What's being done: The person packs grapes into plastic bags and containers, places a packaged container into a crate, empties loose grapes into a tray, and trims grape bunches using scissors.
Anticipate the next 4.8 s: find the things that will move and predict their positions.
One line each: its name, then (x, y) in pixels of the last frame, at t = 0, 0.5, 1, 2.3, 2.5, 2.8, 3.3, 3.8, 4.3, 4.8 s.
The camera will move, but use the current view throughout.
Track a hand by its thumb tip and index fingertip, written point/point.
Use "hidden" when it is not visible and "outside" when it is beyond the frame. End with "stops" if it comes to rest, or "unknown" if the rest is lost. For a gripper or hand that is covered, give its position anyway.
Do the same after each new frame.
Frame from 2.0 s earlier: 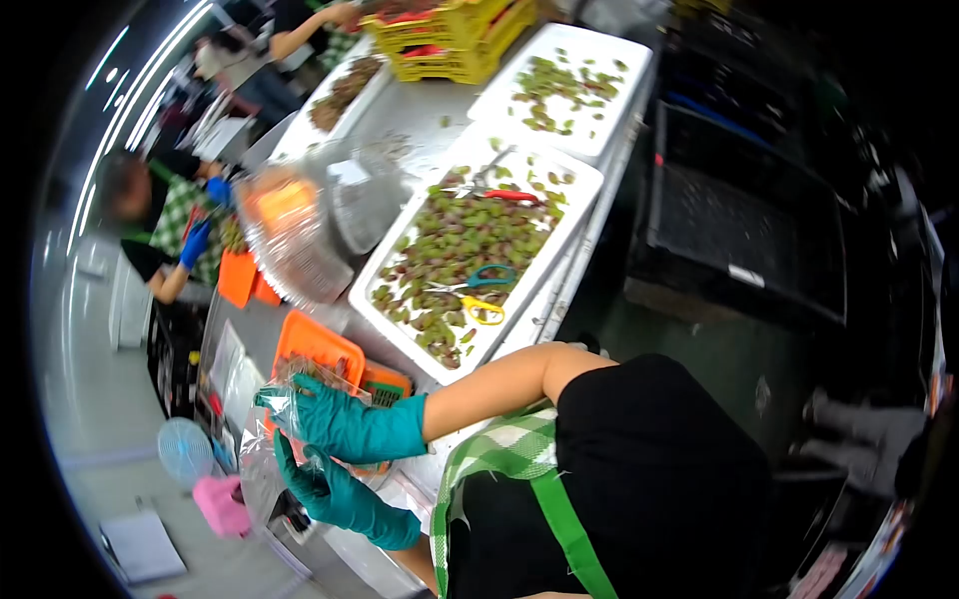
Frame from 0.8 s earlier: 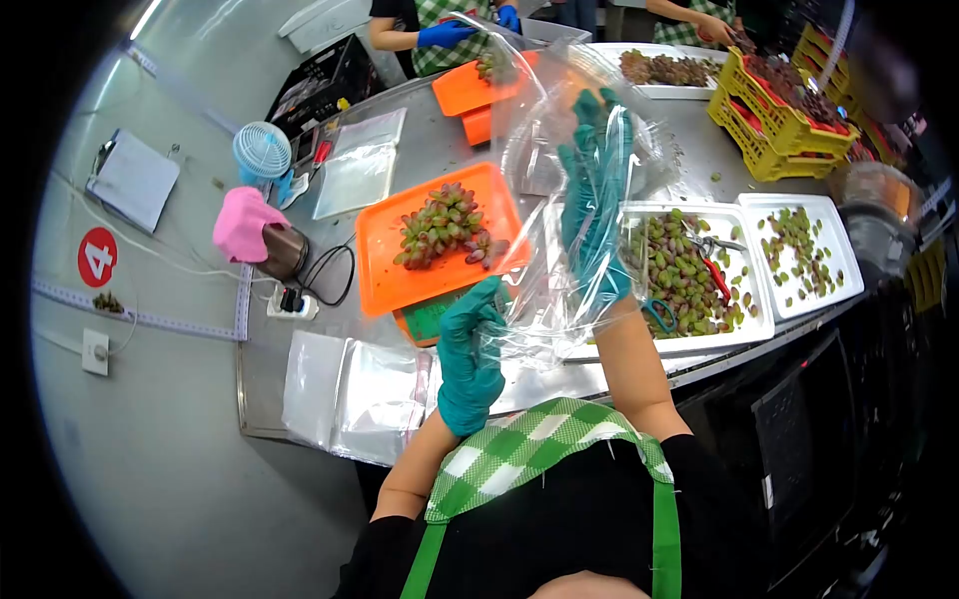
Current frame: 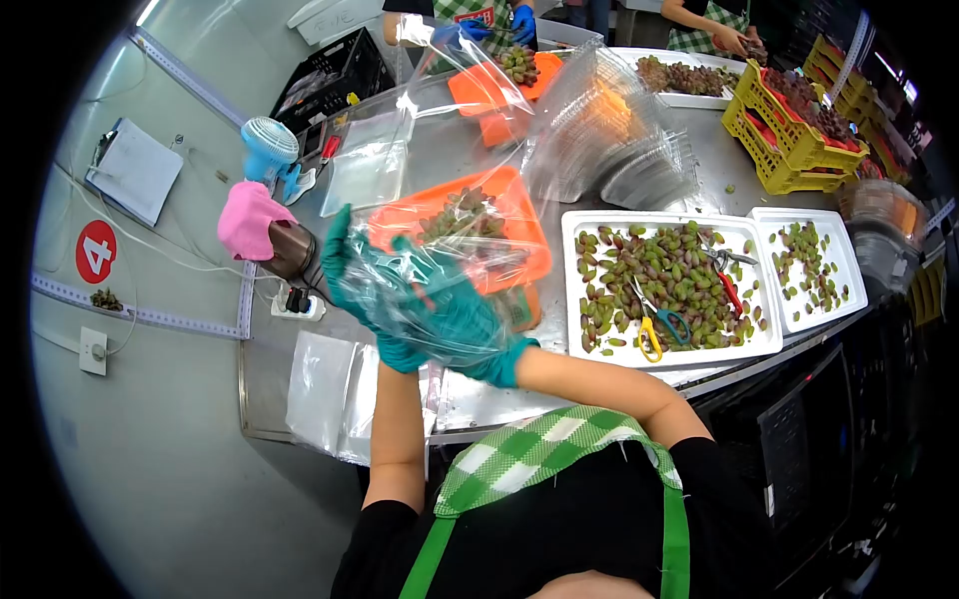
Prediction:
clear plastic bag: (435, 225) (293, 169) (379, 158) (815, 209) (806, 245) (818, 244) (851, 268) (839, 302) (832, 263) (798, 281)
large grape bunch: (462, 222) (462, 222) (454, 219) (803, 359) (808, 356) (770, 333) (795, 343) (775, 305) (799, 267) (789, 249)
left hand: (361, 260)/(359, 227) (349, 181)/(362, 167) (421, 207)/(441, 196) (795, 160)/(809, 142) (801, 236)/(814, 207) (807, 263)/(817, 236) (802, 296)/(842, 283) (790, 339)/(833, 341) (791, 370)/(835, 359) (745, 404)/(766, 375)
right hand: (411, 321)/(385, 276) (440, 291)/(461, 236) (441, 224)/(482, 198) (823, 366)/(818, 336) (825, 374)/(819, 351) (794, 352)/(784, 323) (813, 359)/(805, 333) (791, 334)/(783, 314) (808, 282)/(824, 277) (797, 255)/(810, 239)

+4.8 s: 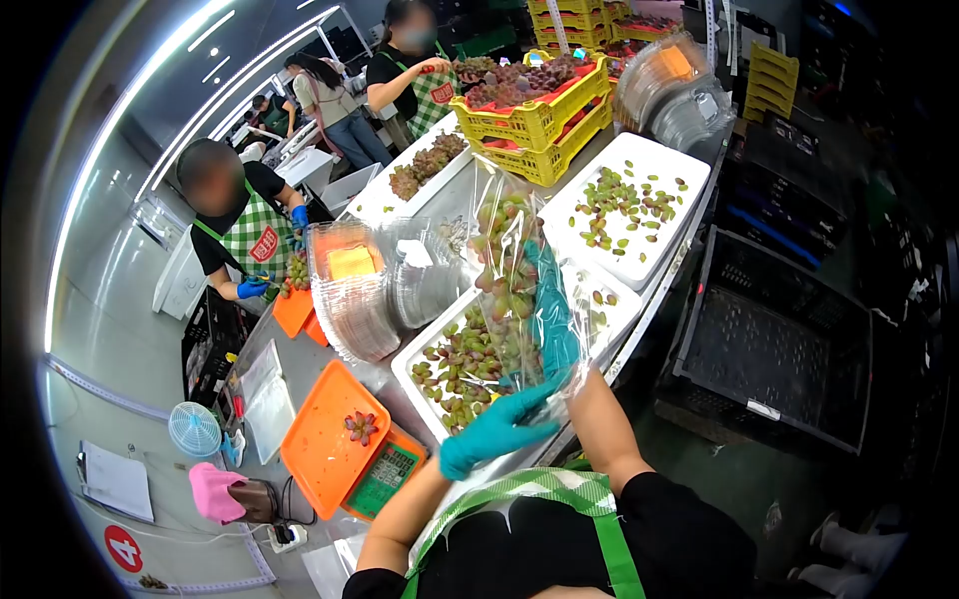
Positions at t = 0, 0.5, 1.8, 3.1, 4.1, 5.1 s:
clear plastic bag: (521, 285) (453, 324) (334, 572) (333, 504) (346, 518) (326, 488)
large grape bunch: (506, 262) (439, 304) (307, 583) (326, 511) (332, 519) (292, 506)
small grape cluster: (361, 427) (361, 427) hidden (368, 495) (324, 537) hidden
left hand: (553, 424)/(562, 381) (418, 275)/(380, 250) (310, 584)/(301, 578) (305, 538)/(297, 514) (321, 534)/(314, 500) (314, 548)/(316, 517)
right hand: (507, 263)/(523, 229) (455, 305)/(471, 255) (352, 442)/(328, 409) (339, 470)/(343, 472) (316, 524)/(295, 498) (371, 437)/(356, 407)

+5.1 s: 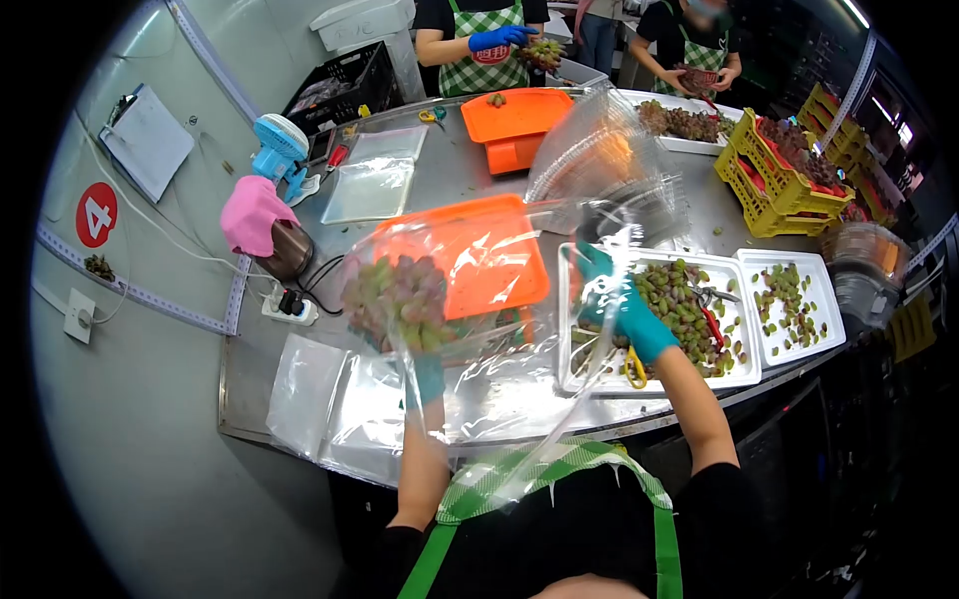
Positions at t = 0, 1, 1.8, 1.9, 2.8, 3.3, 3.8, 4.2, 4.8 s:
clear plastic bag: (457, 314) (780, 344) (749, 353) (728, 355) (558, 312) (499, 304) (366, 316) (406, 237) (475, 223)
large grape bunch: (393, 302) (731, 303) (749, 356) (726, 359) (563, 317) (502, 311) (368, 322) (406, 239) (474, 223)
clear clamshell container: (626, 150) (626, 150) (626, 150) (626, 150) (617, 150) (615, 139) (499, 125) (466, 239) (473, 237)
left hand: (385, 370)/(404, 333) (641, 296)/(674, 281) (720, 315)/(717, 252) (710, 314)/(704, 246) (524, 309)/(531, 290) (481, 305)/(496, 292) (341, 329)/(372, 305) (357, 236)/(386, 220) (490, 194)/(487, 213)
right hand: (568, 307)/(571, 267) (733, 393)/(733, 326) (699, 323)/(688, 307) (697, 329)/(685, 312) (597, 107)/(607, 102) (618, 114)/(618, 117) (525, 186)/(511, 174) (484, 270)/(481, 217) (478, 270)/(481, 253)

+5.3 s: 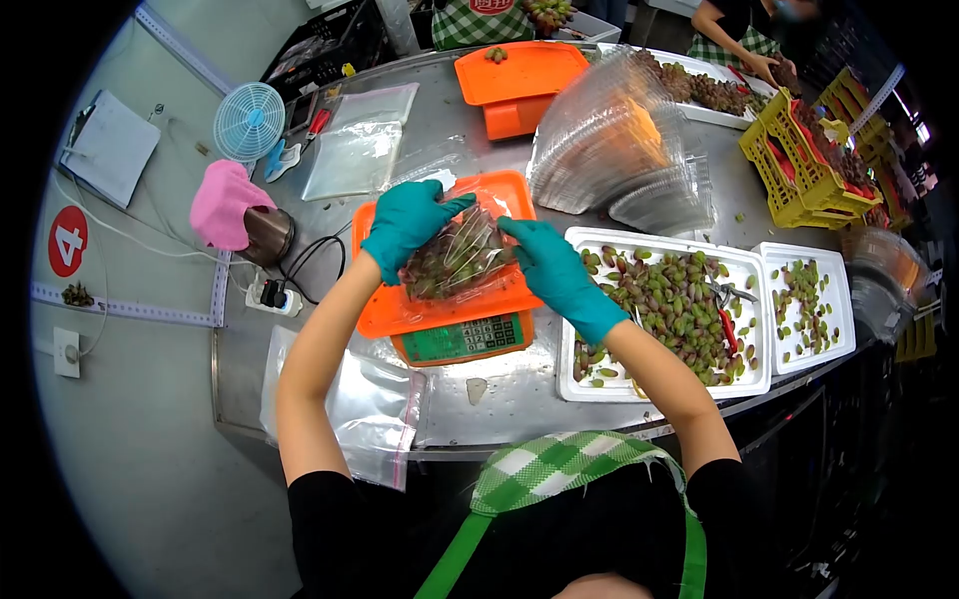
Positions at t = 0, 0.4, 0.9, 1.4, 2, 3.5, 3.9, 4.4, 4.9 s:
clear plastic bag: (454, 255) (448, 254) (448, 254) (495, 276) (652, 361) hidden hidden hidden hidden
large grape bunch: (451, 258) (447, 256) (447, 256) (498, 282) (655, 372) hidden hidden hidden hidden
clear clamshell container: (454, 247) (441, 242) (455, 247) (470, 258) (608, 304) outside outside hidden hidden
left hand: (472, 199)/(439, 204) (379, 202)/(374, 201) (418, 291)/(401, 226) (412, 321)/(424, 324) (523, 369)/(522, 367) (646, 580)/(649, 570) (669, 522)/(672, 510) (687, 411)/(686, 403) (660, 354)/(656, 342)
right hand: (518, 251)/(505, 219) (511, 245)/(484, 199) (534, 193)/(526, 191) (534, 267)/(530, 274) (654, 343)/(644, 339) outside outside (748, 393)/(766, 376) (765, 321)/(778, 305)

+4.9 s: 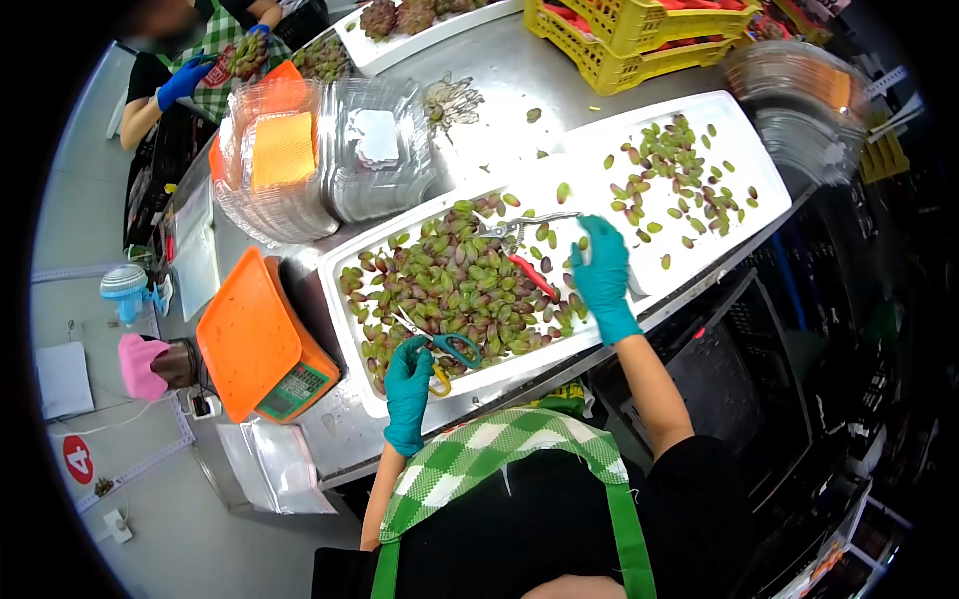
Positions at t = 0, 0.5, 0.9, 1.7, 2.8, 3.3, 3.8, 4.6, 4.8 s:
yellow and teal scissors: (437, 355) (438, 347) (435, 356) (348, 422) (368, 403) (361, 407) (632, 261) (677, 246) (686, 245)
red-handled pruning shears: (521, 252) (520, 251) (540, 269) (491, 130) stops
large white foam tray: (472, 285) (472, 285) (472, 285) (472, 285) (475, 287) (555, 316) (824, 316) (856, 208) (870, 180)
pile of loose grapes: (457, 285) (457, 285) (457, 285) (457, 285) (456, 286) (535, 309) (809, 289) (709, 169) (694, 158)
left hand: (423, 354)/(420, 340) (454, 353)/(419, 341) (442, 363)/(410, 341) (324, 422)/(347, 412) (361, 394)/(352, 381) (353, 391)/(345, 377) (646, 234)/(648, 227) (685, 217)/(687, 219) (687, 214)/(693, 219)
right hand: (575, 246)/(586, 219) (519, 274)/(528, 204) (537, 290)/(549, 245) (485, 131)/(486, 108) (602, 297)/(620, 281) (703, 412)/(702, 379) (911, 452)/(903, 432) unknown

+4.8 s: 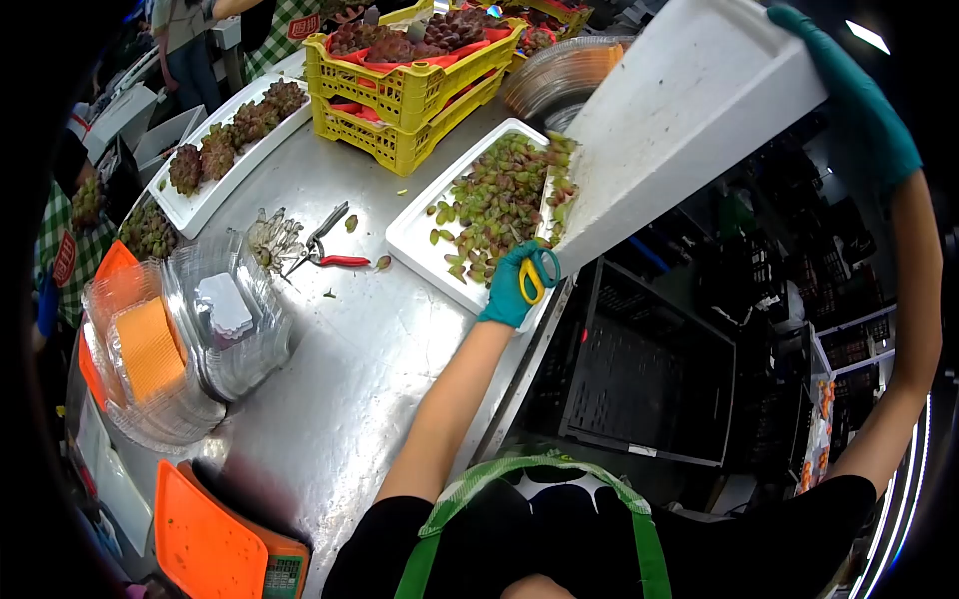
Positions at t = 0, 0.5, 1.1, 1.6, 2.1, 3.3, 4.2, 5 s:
yellow and teal scissors: (535, 274) (534, 294) (414, 494) (385, 522) (361, 545) (372, 537) hidden (443, 407)
large white foam tray: (674, 135) (686, 168) (486, 295) (450, 340) (371, 426) stops
left hand: (524, 248)/(531, 250) (530, 261)/(539, 265) (406, 478)/(366, 434) outside/(377, 580) (361, 534)/(353, 522) (365, 525)/(363, 514) (329, 569)/(316, 565) (461, 336)/(458, 317)
right hand: (765, 25)/(744, 16) (870, 98)/(832, 55) (728, 272)/(706, 256) (615, 321)/(594, 293) (489, 371)/(476, 340) (271, 248)/(264, 239) (427, 245)/(419, 223) (441, 321)/(422, 329)

